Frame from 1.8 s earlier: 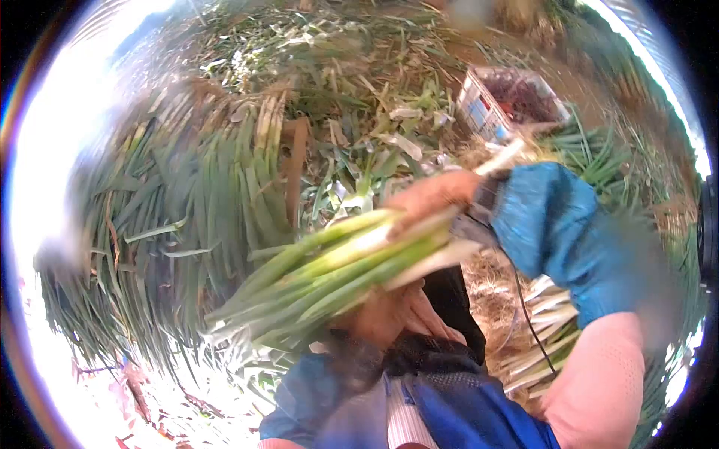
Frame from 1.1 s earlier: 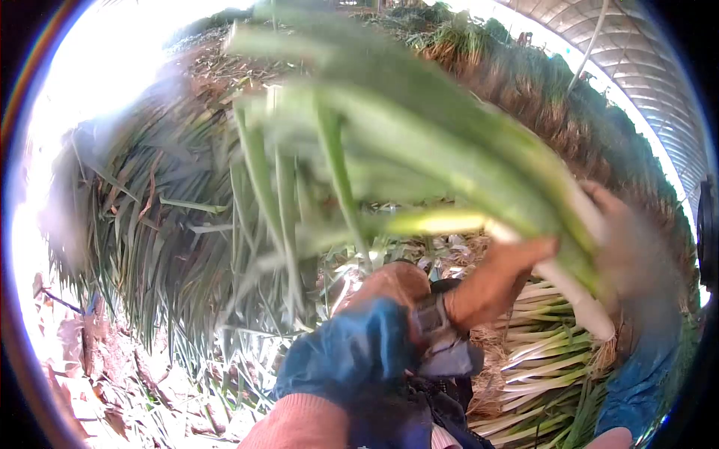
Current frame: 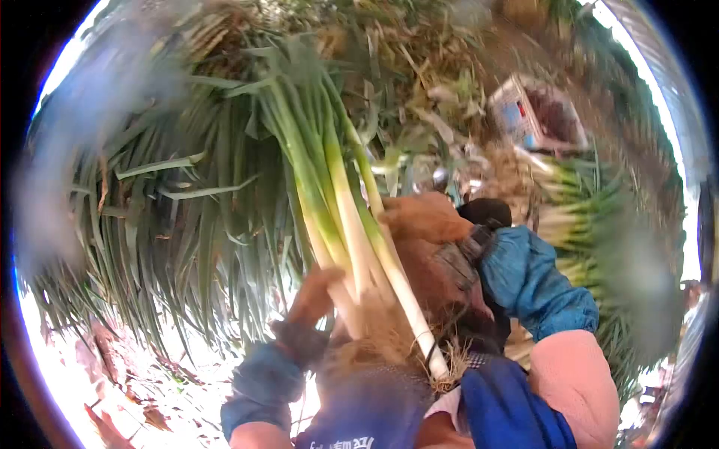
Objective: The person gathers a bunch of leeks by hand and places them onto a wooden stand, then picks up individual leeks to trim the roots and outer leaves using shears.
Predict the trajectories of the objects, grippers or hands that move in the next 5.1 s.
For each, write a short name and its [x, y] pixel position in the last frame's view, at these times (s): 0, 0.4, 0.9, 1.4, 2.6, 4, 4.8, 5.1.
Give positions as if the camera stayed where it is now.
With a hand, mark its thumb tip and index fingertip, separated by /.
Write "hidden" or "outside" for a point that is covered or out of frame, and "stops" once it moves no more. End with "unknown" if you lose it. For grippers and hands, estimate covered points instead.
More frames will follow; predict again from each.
bunch of peeled leeks: [331, 202] [337, 200] [329, 186] [359, 162] [621, 309] [580, 306] stops
thick peeled leek: hidden hidden hidden hidden hidden [584, 436] [580, 343] [587, 344]
left hand: [343, 267]/[355, 248] [370, 312]/[374, 290] [327, 257]/[344, 251] [411, 186]/[413, 192] [576, 338]/[580, 334] [564, 303]/[564, 286] [564, 321]/[566, 310] [554, 341]/[567, 335]
right hand: [371, 213]/[361, 206] [364, 203]/[367, 187] [349, 185]/[358, 163] [388, 174]/[402, 153] [610, 323]/[610, 331] [597, 433]/[597, 430] [564, 325]/[568, 338] [565, 329]/[558, 331]

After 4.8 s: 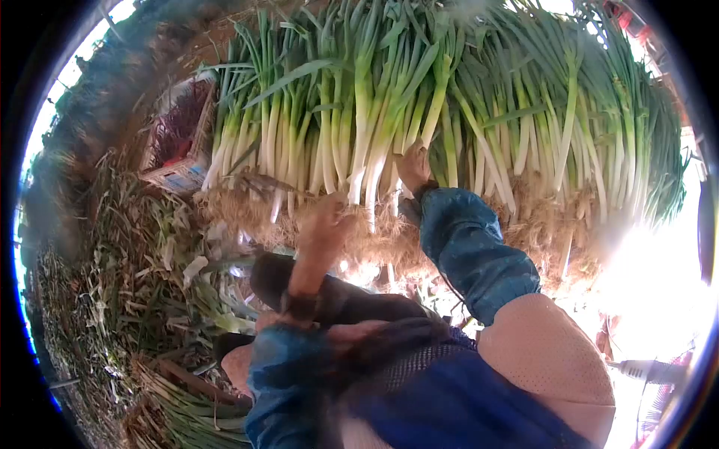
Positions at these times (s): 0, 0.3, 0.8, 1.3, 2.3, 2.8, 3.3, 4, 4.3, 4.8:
metal trimming shears: [265, 183] [265, 183] [265, 183] [265, 183] [265, 183] [265, 183] [265, 183] [265, 183] [264, 183] [245, 216]
left hand: [352, 217]/[341, 206] [398, 204]/[394, 179] [430, 234]/[433, 232] [287, 227]/[291, 221] [219, 352]/[202, 342] [240, 402]/[238, 401] [325, 421]/[322, 415] [251, 415]/[249, 411] [242, 409]/[248, 405] [249, 387]/[251, 382]
right hand: [395, 151]/[419, 139] [396, 160]/[400, 167] [410, 165]/[416, 168] [361, 183]/[358, 174] [240, 192]/[241, 199] [267, 348]/[267, 339] [217, 362]/[212, 350] [267, 248]/[270, 239] [255, 197]/[259, 191] [251, 235]/[256, 242]

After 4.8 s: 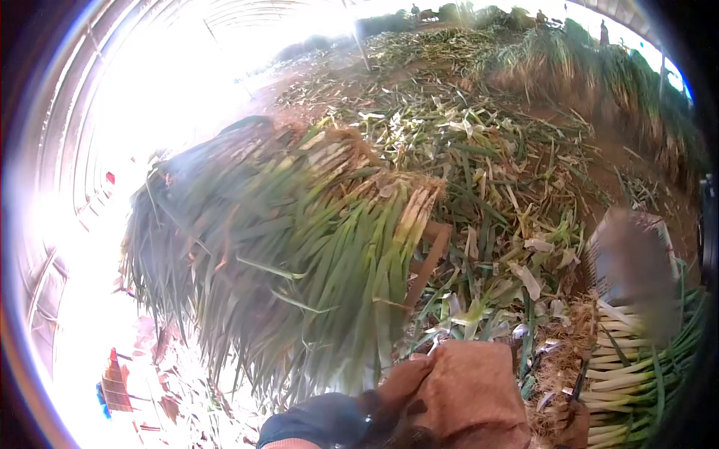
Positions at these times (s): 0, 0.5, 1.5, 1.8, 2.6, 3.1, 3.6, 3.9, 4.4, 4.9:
metal trimming shears: [582, 376] [473, 299] [376, 336] [405, 276] [409, 279] [397, 303] [407, 270] [414, 271] [418, 288] [448, 273]
single leek: hidden hidden [394, 257] [394, 257] [399, 248] [376, 293] [376, 300] [402, 273] [434, 287] [442, 297]
left hand: [432, 370]/[433, 367] [390, 333]/[383, 323] [360, 328]/[367, 321] [374, 272]/[375, 271] [400, 261]/[392, 256] [375, 319]/[372, 301] [372, 328]/[369, 309] [406, 304]/[394, 283] [436, 320]/[433, 318] [435, 307]/[436, 297]
right hand: [574, 402]/[567, 406] [456, 375]/[460, 365] [355, 371]/[380, 343] [395, 305]/[408, 287] [412, 303]/[421, 300] [404, 326]/[415, 317] [408, 287]/[418, 284] [410, 297]/[430, 281] [422, 309]/[432, 301] [441, 294]/[448, 290]

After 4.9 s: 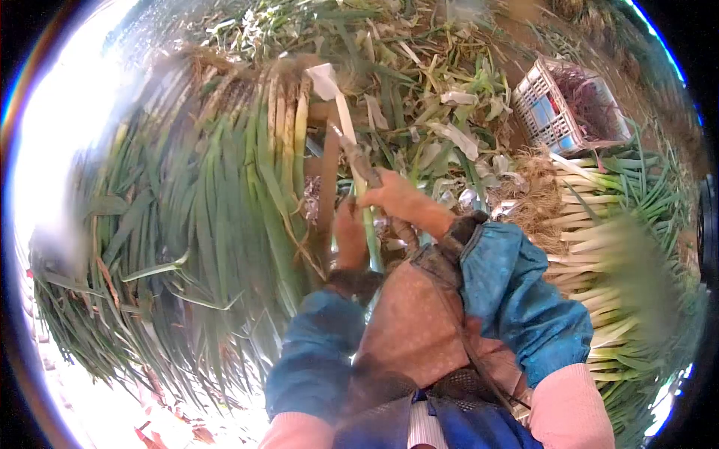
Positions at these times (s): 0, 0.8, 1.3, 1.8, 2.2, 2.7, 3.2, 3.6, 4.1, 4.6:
metal trimming shears: [359, 163] [350, 195] [320, 201] [323, 212] [327, 234] [328, 209] [311, 207] [307, 210] [338, 195] [335, 200]
single leek: hidden hidden [277, 175] [277, 175] [277, 175] [277, 175] [277, 175] [277, 175] [283, 164] [293, 169]
left hand: [360, 212]/[356, 197] [394, 227]/[381, 214] [310, 195]/[298, 187] [288, 204]/[281, 201] [288, 215]/[288, 218] [250, 96]/[253, 91] [272, 235]/[271, 221] [269, 219]/[267, 205] [291, 168]/[281, 165] [275, 160]/[273, 156]
right hand: [362, 199]/[369, 189] [366, 231]/[370, 205] [336, 235]/[347, 220] [344, 250]/[353, 233] [350, 272]/[358, 251] [349, 257]/[352, 228] [329, 241]/[342, 227] [324, 242]/[334, 224] [354, 235]/[365, 217] [353, 242]/[360, 218]

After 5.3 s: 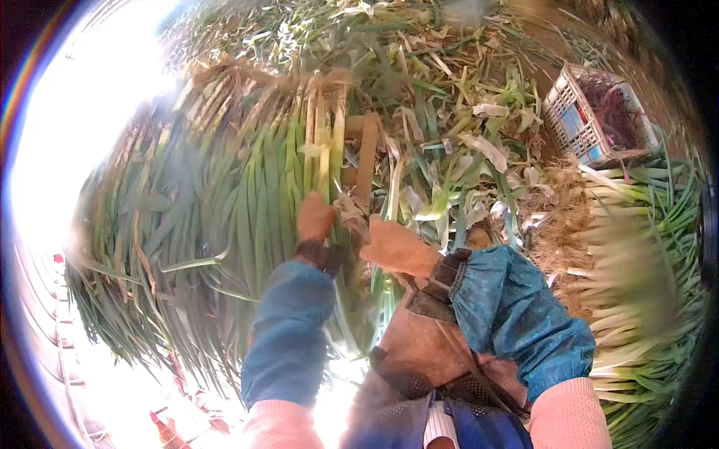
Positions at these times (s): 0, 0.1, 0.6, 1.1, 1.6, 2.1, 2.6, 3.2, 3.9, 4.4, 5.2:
metal trimming shears: [353, 218] [354, 208] [344, 231] [329, 205] [350, 191] [376, 173] [357, 208] [355, 214] [371, 189] [334, 211] [334, 232]
single leek: [325, 185] [330, 191] [314, 244] [316, 258] [293, 191] [363, 226] [362, 228] [362, 228] hidden hidden hidden
single leek: [337, 163] [337, 163] [337, 163] [337, 163] [337, 163] [337, 163] [336, 160] [331, 241] [354, 246] [372, 223] [372, 223]
single leek: hidden hidden hidden hidden hidden [313, 174] [313, 174] [313, 174] [313, 174] [289, 195] [302, 191]
left hand: [334, 209]/[322, 206] [338, 224]/[330, 220] [337, 266]/[322, 237] [333, 286]/[325, 258] [311, 229]/[309, 201] [363, 248]/[358, 234] [347, 191]/[341, 190] [342, 278]/[335, 263] [366, 281]/[359, 267] [313, 243]/[305, 237] [322, 212]/[310, 210]
right hand: [367, 250]/[378, 235] [368, 240]/[380, 223] [364, 265]/[375, 244] [341, 233]/[352, 213] [365, 223]/[374, 214] [385, 205]/[399, 189] [368, 239]/[380, 224] [373, 248]/[383, 232] [384, 215]/[397, 201] [352, 242]/[363, 215] [357, 265]/[367, 248]

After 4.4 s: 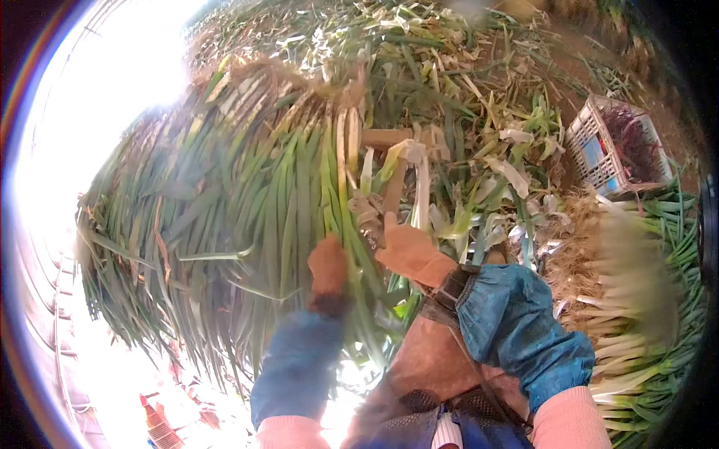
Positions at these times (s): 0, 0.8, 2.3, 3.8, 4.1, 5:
metal trimming shears: [367, 220] [365, 241] [404, 207] [363, 224] [356, 220] [367, 242]
single leek: [330, 200] [339, 198] [410, 237] [436, 246] stops
thin leek: [343, 196] [343, 196] [343, 196] [358, 257] [363, 263] [403, 225]
single leek: [353, 177] [353, 177] [353, 177] [353, 177] [351, 185] [344, 208]
left hand: [339, 249]/[332, 243] [350, 220]/[338, 217] [407, 262]/[400, 251] [373, 290]/[368, 280] [380, 305]/[375, 294] [361, 249]/[357, 238]
right hand: [382, 252]/[395, 227] [386, 274]/[395, 259] [414, 245]/[424, 226] [380, 252]/[388, 239] [377, 258]/[386, 237] [387, 275]/[397, 254]

